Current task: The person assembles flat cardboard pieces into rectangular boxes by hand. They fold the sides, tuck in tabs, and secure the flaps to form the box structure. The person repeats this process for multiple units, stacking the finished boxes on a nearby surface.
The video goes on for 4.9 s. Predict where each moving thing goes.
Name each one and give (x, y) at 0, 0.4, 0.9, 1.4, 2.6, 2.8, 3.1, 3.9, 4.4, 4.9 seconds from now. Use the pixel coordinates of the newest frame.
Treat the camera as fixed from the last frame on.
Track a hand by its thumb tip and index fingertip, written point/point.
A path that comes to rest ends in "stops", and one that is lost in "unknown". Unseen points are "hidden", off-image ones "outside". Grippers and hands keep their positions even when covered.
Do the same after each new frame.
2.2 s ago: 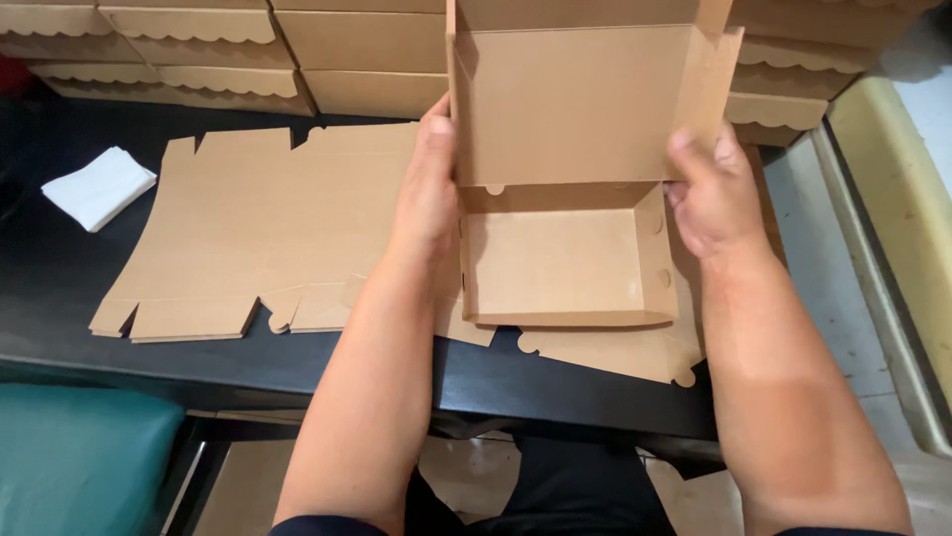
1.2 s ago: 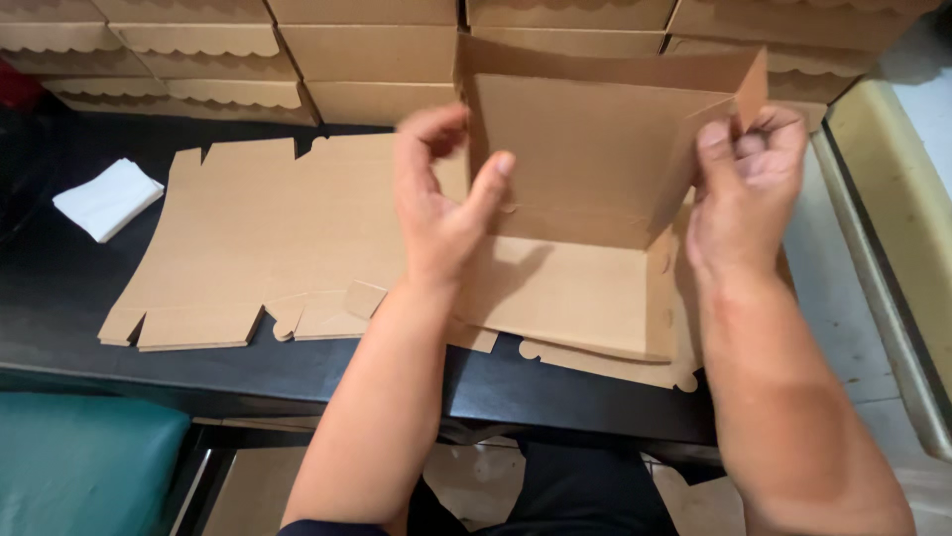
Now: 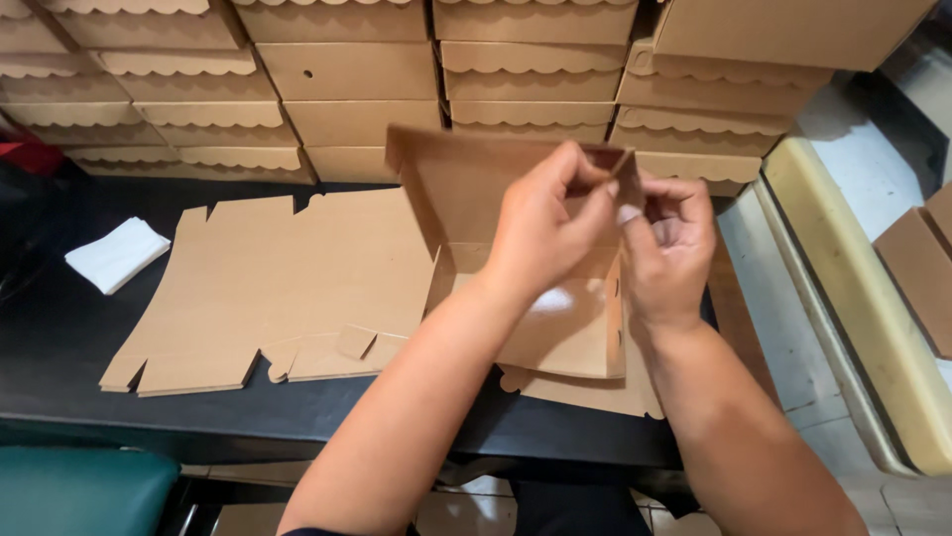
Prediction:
brown cardboard box with hinged lid: (491, 223) (475, 228) (481, 240) (470, 248) (464, 247) (463, 249) (460, 252) (461, 243) (498, 242) (620, 240)
left hand: (618, 183)/(602, 180) (604, 152)/(599, 148) (579, 214)/(574, 205) (580, 225)/(566, 223) (573, 235)/(562, 231) (556, 222)/(551, 203) (562, 225)/(562, 212) (563, 232)/(569, 220) (589, 236)/(591, 209) (596, 237)/(537, 114)
right hand: (627, 209)/(648, 190) (609, 216)/(636, 194) (630, 205)/(629, 200) (611, 212)/(606, 206) (591, 225)/(595, 205) (580, 230)/(588, 218) (596, 222)/(606, 212) (586, 234)/(593, 225) (613, 201)/(629, 191) (738, 171)/(756, 165)

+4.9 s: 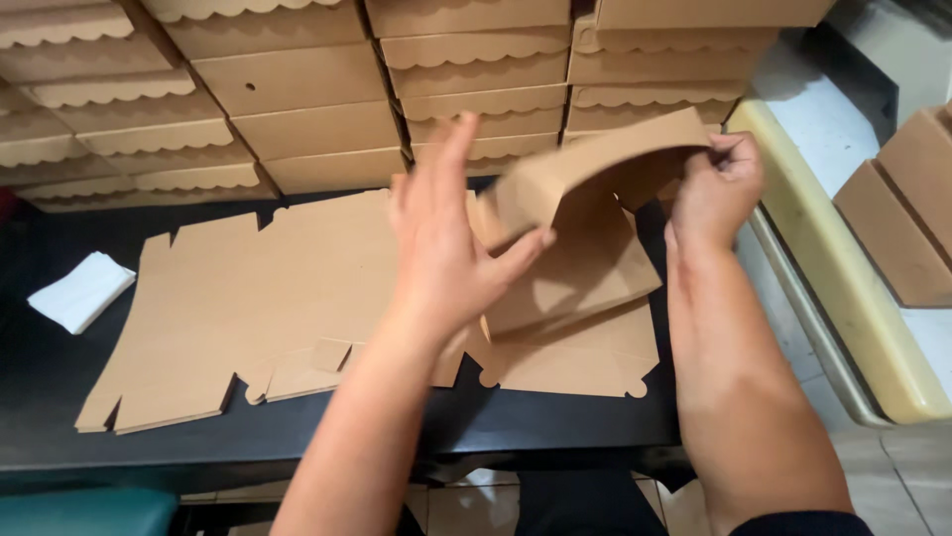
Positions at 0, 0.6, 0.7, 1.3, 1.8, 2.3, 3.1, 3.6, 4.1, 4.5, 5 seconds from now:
brown cardboard box with hinged lid: (588, 231) (541, 253) (549, 256) (556, 251) (538, 261) (531, 256) (529, 263) (543, 257) (549, 259) (555, 234) (541, 253)
left hand: (544, 237)/(465, 122) (531, 258)/(494, 165) (519, 258)/(483, 160) (526, 270)/(524, 210) (517, 239)/(498, 221) (511, 231)/(502, 225) (506, 231)/(500, 224) (511, 241)/(509, 221) (519, 244)/(513, 219) (537, 262)/(514, 188) (513, 235)/(503, 179)
right hand: (695, 150)/(711, 143) (552, 238)/(555, 226) (575, 220)/(571, 213) (591, 227)/(596, 235) (546, 226)/(553, 215) (532, 233)/(538, 230) (536, 231)/(532, 221) (540, 230)/(544, 211) (538, 226)/(541, 207) (541, 226)/(533, 209) (535, 238)/(525, 221)

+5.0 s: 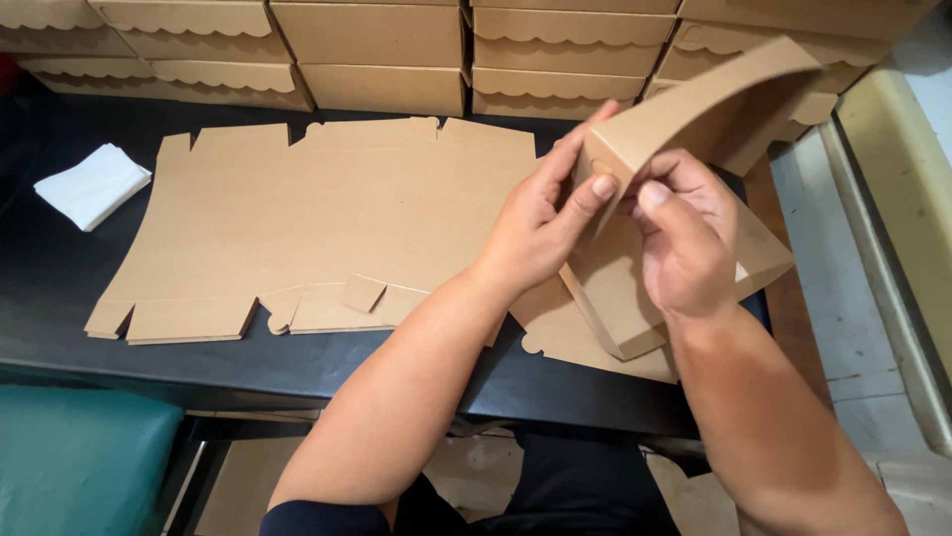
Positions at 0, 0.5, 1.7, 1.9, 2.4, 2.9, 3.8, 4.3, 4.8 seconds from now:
brown cardboard box with hinged lid: (640, 208) (650, 190) (606, 176) (603, 169) (594, 154) (588, 165) (575, 152) (569, 178) (568, 200)
left hand: (610, 182)/(607, 110) (620, 221)/(583, 142) (530, 146)/(531, 156) (512, 135)/(511, 146) (504, 139)/(489, 118) (528, 145)/(489, 106) (456, 104)/(456, 69) (467, 160)/(480, 124) (470, 185)/(482, 145)
right hand: (638, 189)/(629, 166) (704, 163)/(707, 151) (692, 153)/(710, 105) (706, 130)/(722, 86) (681, 134)/(672, 111) (661, 156)/(661, 118) (704, 140)/(695, 109) (662, 187)/(660, 133) (676, 174)/(656, 150)

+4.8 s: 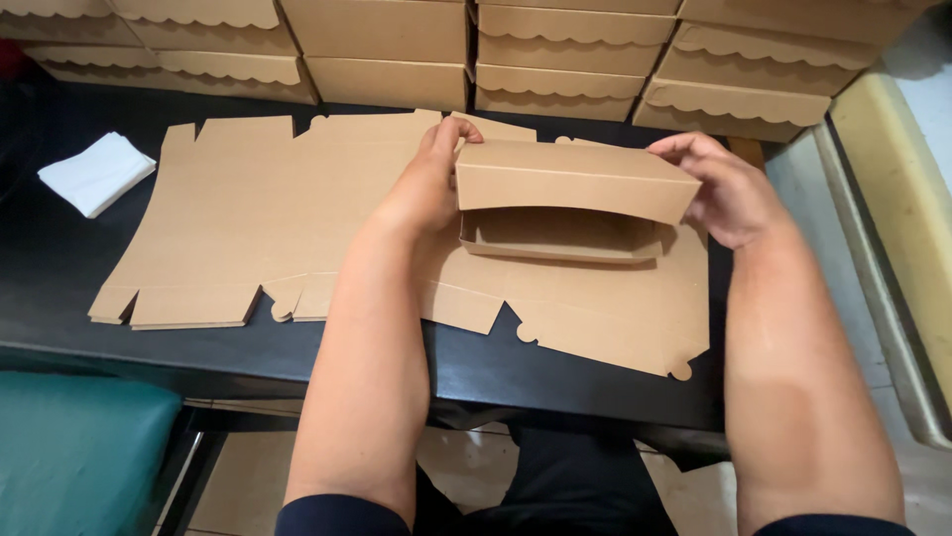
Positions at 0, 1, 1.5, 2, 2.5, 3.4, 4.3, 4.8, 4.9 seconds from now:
brown cardboard box with hinged lid: (568, 194) (579, 134) (576, 132) (621, 107) (609, 103) (609, 96) (609, 92) (604, 96) (584, 102)
left hand: (472, 178)/(484, 137) (544, 146)/(521, 86) (545, 135)/(522, 81) (605, 225)/(558, 91) (578, 219)/(630, 144) (625, 223)/(640, 178) (608, 207)/(628, 185) (607, 215)/(607, 143) (586, 188)/(540, 99)
right hand: (675, 170)/(655, 146) (596, 219)/(622, 130) (601, 210)/(610, 122) (625, 188)/(642, 110) (633, 191)/(653, 102) (652, 181)/(651, 96) (650, 193)/(647, 98) (632, 200)/(642, 101) (621, 208)/(632, 105)

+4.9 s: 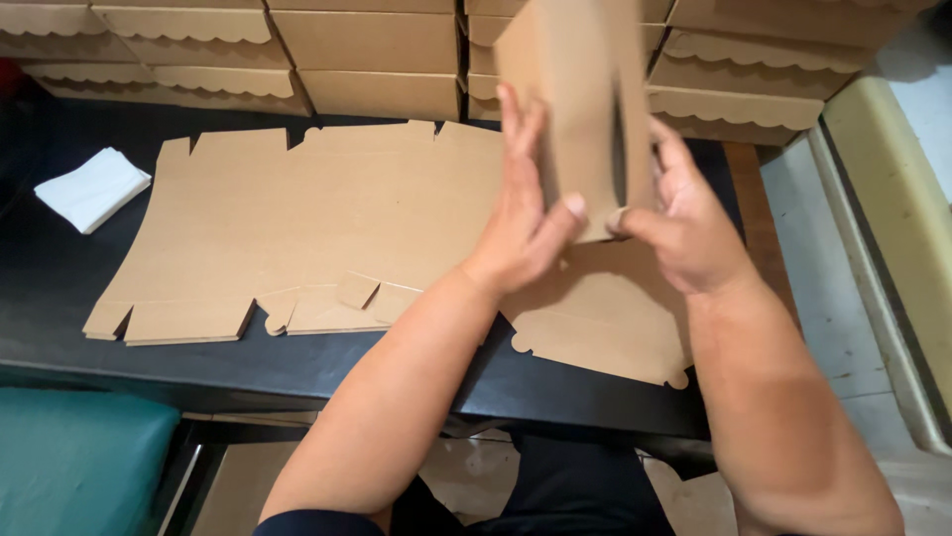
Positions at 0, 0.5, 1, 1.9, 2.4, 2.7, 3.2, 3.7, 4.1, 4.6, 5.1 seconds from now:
brown cardboard box with hinged lid: (580, 112) (587, 126) (602, 124) (559, 132) (608, 151) (588, 88) (654, 29) outside outside outside outside
left hand: (582, 198)/(535, 109) (578, 186)/(532, 109) (584, 204)/(554, 121) (441, 123)/(396, 102) (497, 129)/(491, 103) (491, 110)/(478, 64) (481, 104)/(502, 53) (630, 230)/(633, 188) (641, 256)/(644, 214) (639, 250)/(639, 212) (564, 208)/(552, 178)
right hand: (618, 217)/(629, 114) (641, 164)/(646, 86) (599, 193)/(645, 95) (645, 153)/(661, 124) (747, 110)/(717, 117) (703, 132)/(701, 103) (813, 64)/(872, 8) outside outside outside outside

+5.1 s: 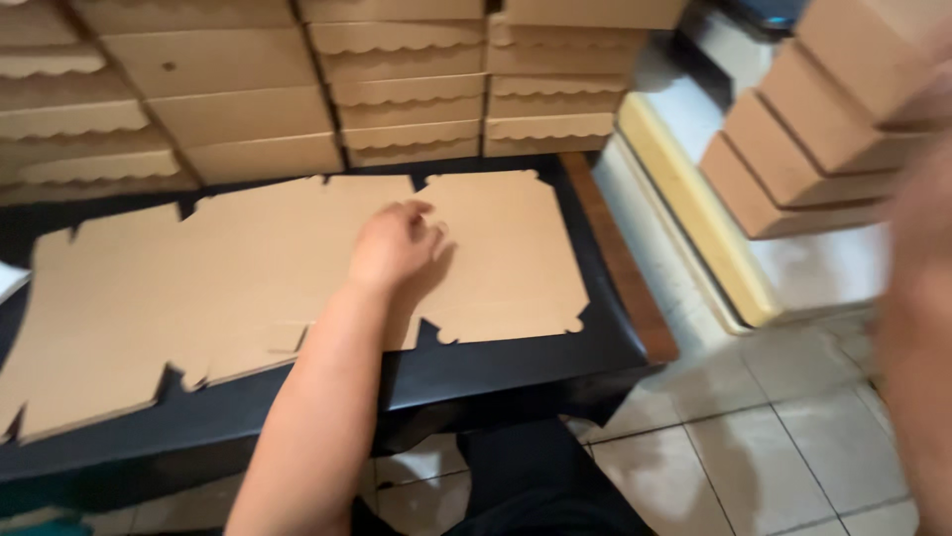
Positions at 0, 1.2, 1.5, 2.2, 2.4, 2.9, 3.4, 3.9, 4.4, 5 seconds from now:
flat die-cut cardboard box blank: (431, 265) (440, 257) (438, 259) (435, 255) (440, 253) (476, 204) (456, 197) (446, 201) (441, 195) (443, 192)
left hand: (440, 231)/(427, 210) (304, 212)/(300, 211) (295, 220)/(286, 203) (300, 221)/(285, 197) (305, 212)/(287, 200) (315, 184)/(326, 183) (323, 191)/(309, 164) (324, 191)/(312, 164) (323, 188)/(313, 159) (300, 181)/(294, 171)
right hand: (861, 103)/(924, 23) (562, 221)/(572, 208) (559, 225)/(571, 200) (550, 224)/(556, 196) (546, 217)/(551, 198) (606, 167)/(597, 179) (618, 153)/(588, 148) (565, 148)/(527, 145) (563, 139)/(535, 152) (527, 164)/(520, 138)

